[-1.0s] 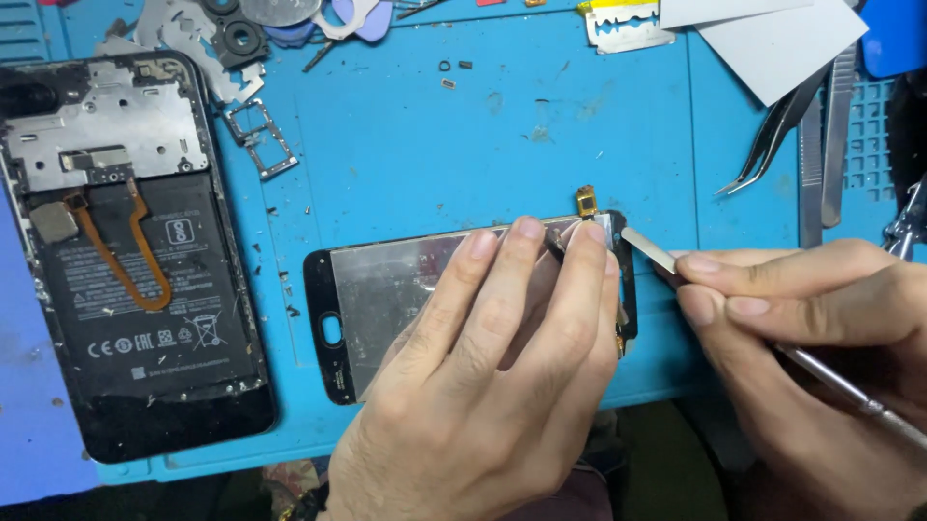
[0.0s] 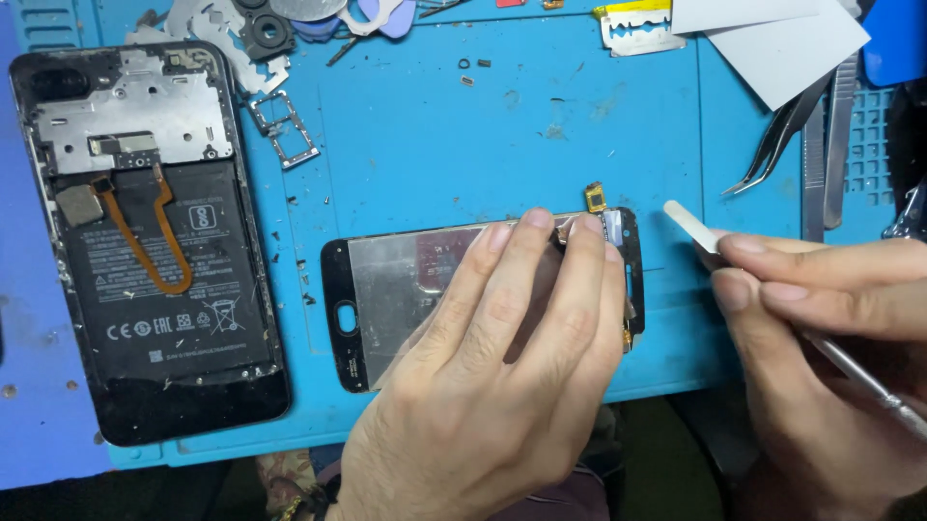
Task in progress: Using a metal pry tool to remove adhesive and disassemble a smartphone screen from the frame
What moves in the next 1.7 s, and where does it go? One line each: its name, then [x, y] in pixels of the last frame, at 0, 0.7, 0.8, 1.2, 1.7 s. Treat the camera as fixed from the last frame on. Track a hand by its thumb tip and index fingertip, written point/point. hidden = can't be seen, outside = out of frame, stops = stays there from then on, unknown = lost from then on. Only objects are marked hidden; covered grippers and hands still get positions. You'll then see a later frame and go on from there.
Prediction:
metal pry tool: [814, 339] [785, 387] [785, 374] [784, 384] [789, 381]
left hand: [599, 343]/[618, 245] [579, 335]/[604, 237] [579, 331]/[600, 236] [582, 334]/[603, 238] [602, 320]/[610, 253]
right hand: [727, 262]/[767, 298] [710, 329]/[745, 355] [704, 301]/[722, 337] [714, 319]/[732, 360] [706, 313]/[729, 345]

